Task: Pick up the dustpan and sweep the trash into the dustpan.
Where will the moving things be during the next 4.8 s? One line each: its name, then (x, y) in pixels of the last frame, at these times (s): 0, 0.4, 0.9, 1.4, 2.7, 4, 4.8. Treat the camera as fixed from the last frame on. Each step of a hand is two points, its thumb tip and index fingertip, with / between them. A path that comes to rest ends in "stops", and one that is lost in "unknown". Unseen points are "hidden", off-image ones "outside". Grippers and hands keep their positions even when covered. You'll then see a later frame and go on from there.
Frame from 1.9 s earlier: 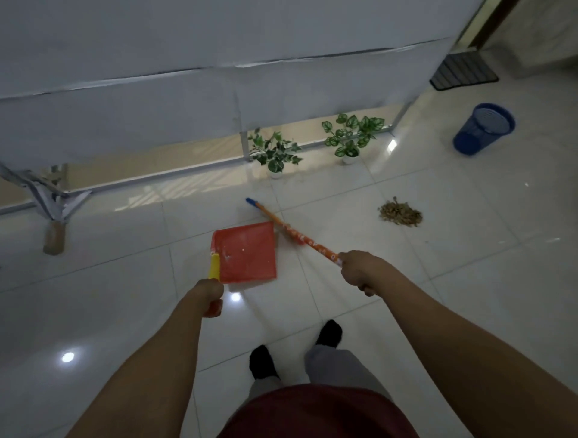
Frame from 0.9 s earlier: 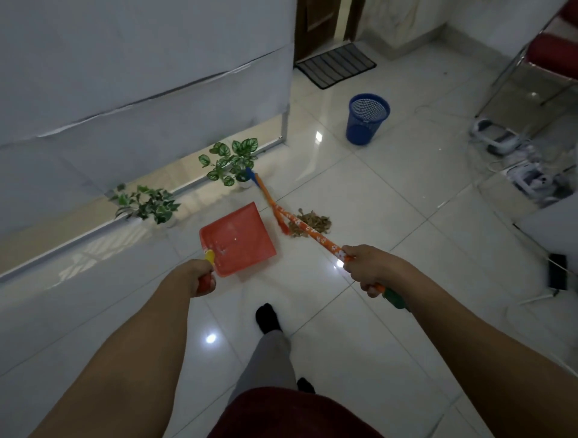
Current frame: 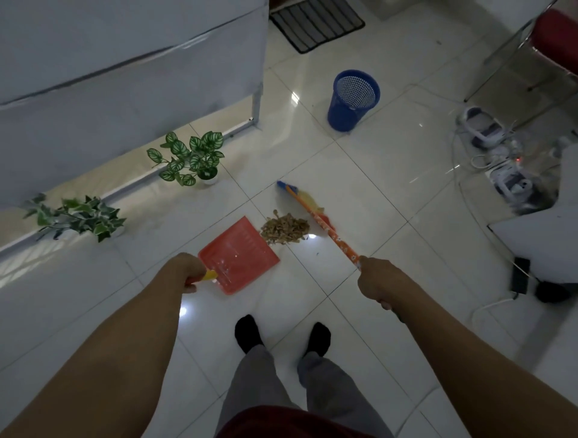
red dustpan with yellow handle: (237, 257) (233, 255) (214, 258) (222, 272) (223, 271) (218, 289) (204, 287)
orange-handled broom with multicolored bristles: (325, 224) (323, 211) (311, 217) (306, 230) (256, 267) (268, 268) (236, 281)
pile of brown trash scraps: (285, 228) (285, 228) (285, 228) (285, 228) (235, 252) (225, 270) (211, 268)
left hand: (205, 279)/(196, 279) (184, 276)/(173, 278) (177, 279)/(162, 276) (176, 288)/(165, 282) (217, 285)/(214, 276) (200, 303)/(189, 294) (183, 310)/(167, 296)
right hand: (370, 277)/(364, 265) (372, 257)/(370, 251) (349, 260)/(350, 254) (334, 275)/(336, 266) (288, 325)/(285, 303) (315, 323)/(310, 312) (269, 338)/(267, 316)

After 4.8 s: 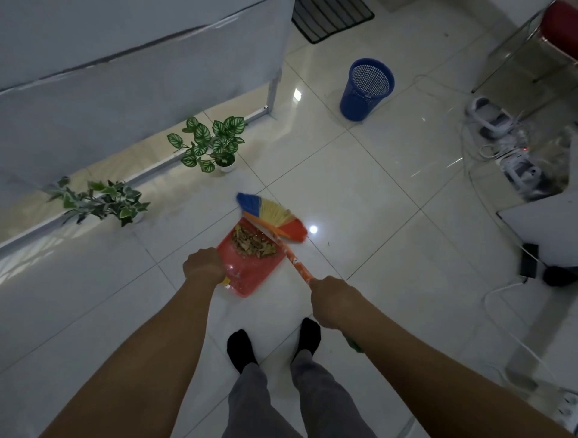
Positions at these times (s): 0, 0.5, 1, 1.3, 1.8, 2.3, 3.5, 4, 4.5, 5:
red dustpan with yellow handle: (247, 260) (250, 268) (247, 269) (241, 275) (228, 280) (229, 284) (223, 312) (221, 314) (215, 328) (206, 341)
orange-handled broom with multicolored bristles: (286, 250) (286, 275) (306, 264) (305, 246) (284, 253) (301, 292) (263, 339) (259, 382) (282, 337) (251, 329)
pile of brown trash scraps: (253, 242) (249, 251) (252, 254) (246, 260) (235, 262) (237, 265) (231, 289) (221, 302) (218, 313) (211, 326)
left hand: (230, 281)/(211, 269) (222, 276)/(217, 273) (229, 291)/(205, 280) (217, 298)/(196, 287) (214, 304)/(183, 296) (206, 308)/(183, 300) (199, 334)/(185, 323) (190, 339)/(184, 330) (179, 350)/(172, 342) (179, 371)/(165, 358)
right hand: (324, 302)/(317, 284) (342, 334)/(329, 308) (364, 313)/(354, 295) (335, 292)/(334, 280) (325, 296)/(311, 269) (364, 346)/(354, 322) (308, 411)/(304, 383) outside/(323, 421) (319, 392)/(316, 368) (263, 384)/(263, 355)

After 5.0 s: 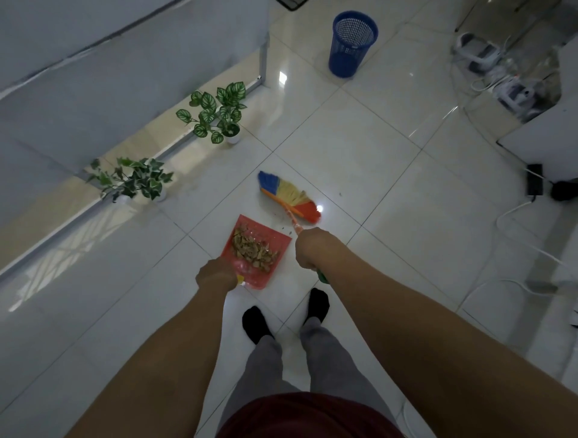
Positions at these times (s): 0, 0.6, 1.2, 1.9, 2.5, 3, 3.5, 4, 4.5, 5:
red dustpan with yellow handle: (254, 253) (259, 265) (268, 282) (248, 287) (248, 290) (247, 294) (244, 291) (245, 293) (242, 296) (238, 304)
orange-handled broom with multicolored bristles: (294, 220) (285, 258) (316, 282) (282, 264) (273, 321) (287, 284) (280, 288) (285, 314) (277, 270) (268, 321)
pile of brown trash scraps: (254, 250) (260, 264) (267, 277) (247, 281) (242, 292) (244, 293) (241, 290) (241, 291) (239, 294) (237, 297)
left hand: (237, 276)/(223, 271) (256, 291)/(246, 285) (255, 303)/(250, 305) (228, 310)/(224, 307) (227, 311)/(228, 314) (231, 316)/(227, 318) (227, 313)/(222, 311) (225, 315)/(224, 313) (227, 322)/(221, 320) (222, 323)/(219, 318)
right hand: (312, 256)/(306, 244) (308, 300)/(300, 278) (372, 324)/(359, 308) (313, 312)/(306, 294) (324, 365)/(312, 344) (339, 336)/(330, 309) (316, 338)/(311, 318) (349, 358)/(335, 332) (310, 316)/(308, 299) (323, 373)/(305, 337)

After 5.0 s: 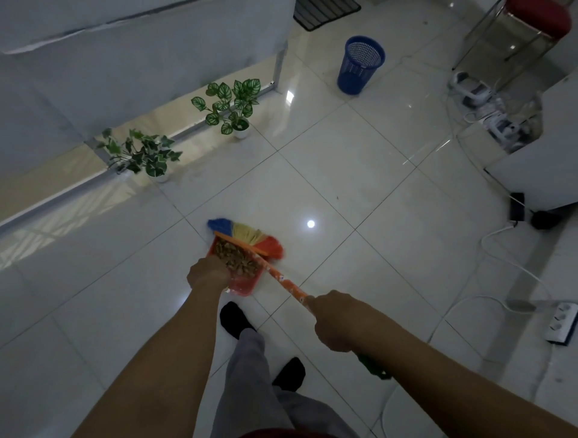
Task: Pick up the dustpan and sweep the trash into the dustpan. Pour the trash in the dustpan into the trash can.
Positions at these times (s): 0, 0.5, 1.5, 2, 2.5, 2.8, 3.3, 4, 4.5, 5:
red dustpan with yellow handle: (237, 266) (234, 259) (226, 238) (236, 224) (261, 187) (298, 161) (362, 114) (396, 18) outside outside
orange-handled broom with multicolored bristles: (270, 268) (284, 236) (251, 226) (272, 212) (325, 145) (357, 128) (439, 70) outside outside outside
pile of brown trash scraps: (237, 259) (234, 258) (226, 234) (236, 221) (259, 184) (299, 160) (363, 112) (394, 22) outside outside
left hand: (219, 280)/(216, 278) (219, 288)/(218, 286) (206, 284)/(209, 280) (213, 273)/(216, 272) (233, 229)/(236, 228) (263, 200)/(263, 199) (327, 147)/(330, 144) (365, 48)/(368, 45) outside outside
right hand: (319, 318)/(302, 289) (323, 286)/(317, 267) (298, 279)/(285, 255) (327, 265)/(314, 248) (352, 209)/(348, 199) (379, 182)/(371, 186) (454, 129)/(453, 121) outside outside outside

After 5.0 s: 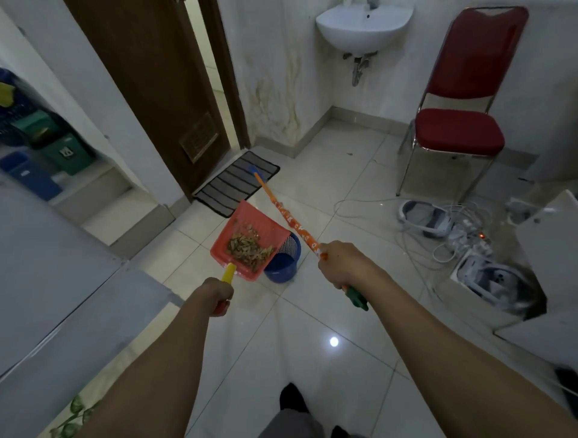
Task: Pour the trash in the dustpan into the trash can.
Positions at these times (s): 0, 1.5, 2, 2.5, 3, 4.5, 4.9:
red dustpan with yellow handle: (248, 243) (281, 224) (276, 223) (285, 223) (285, 222) (280, 212) (284, 221)
orange-handled broom with multicolored bristles: (291, 219) (341, 223) (338, 225) (339, 228) (340, 228) (343, 233) (345, 236)
pile of brown trash scraps: (247, 248) (268, 238) (264, 240) (272, 241) (281, 245) (291, 258) (291, 258)
left hand: (226, 298)/(224, 296) (277, 291)/(266, 286) (275, 292)/(260, 280) (283, 296)/(266, 280) (299, 291)/(274, 277) (303, 300)/(277, 279) (303, 297)/(277, 279)
right hand: (328, 265)/(323, 265) (376, 251)/(371, 250) (363, 248)/(362, 248) (370, 251)/(364, 250) (372, 250)/(366, 252) (377, 261)/(371, 258) (379, 261)/(374, 260)

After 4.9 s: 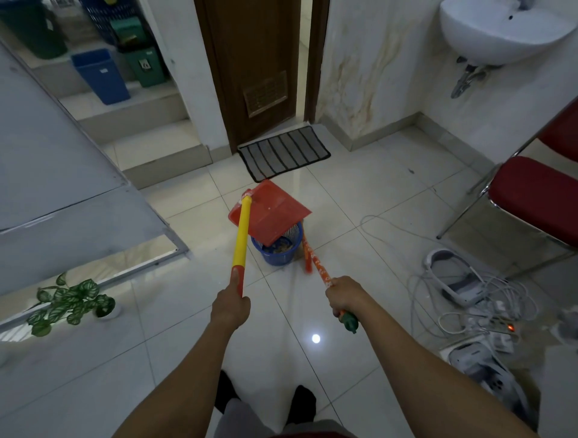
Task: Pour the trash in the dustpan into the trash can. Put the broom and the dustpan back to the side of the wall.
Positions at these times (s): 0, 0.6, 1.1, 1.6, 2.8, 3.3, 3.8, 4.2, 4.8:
red dustpan with yellow handle: (266, 213) (259, 216) (247, 212) (184, 228) hidden hidden outside outside outside
orange-handled broom with multicolored bristles: (314, 258) (309, 266) (313, 254) (272, 230) outside outside outside outside outside
left hand: (244, 296)/(230, 266) (241, 297)/(227, 266) (233, 292)/(216, 265) (180, 314)/(162, 289) unknown
right hand: (332, 303)/(331, 298) (333, 300)/(331, 300) (338, 298)/(334, 294) (306, 278)/(302, 274) outside outside outside outside outside

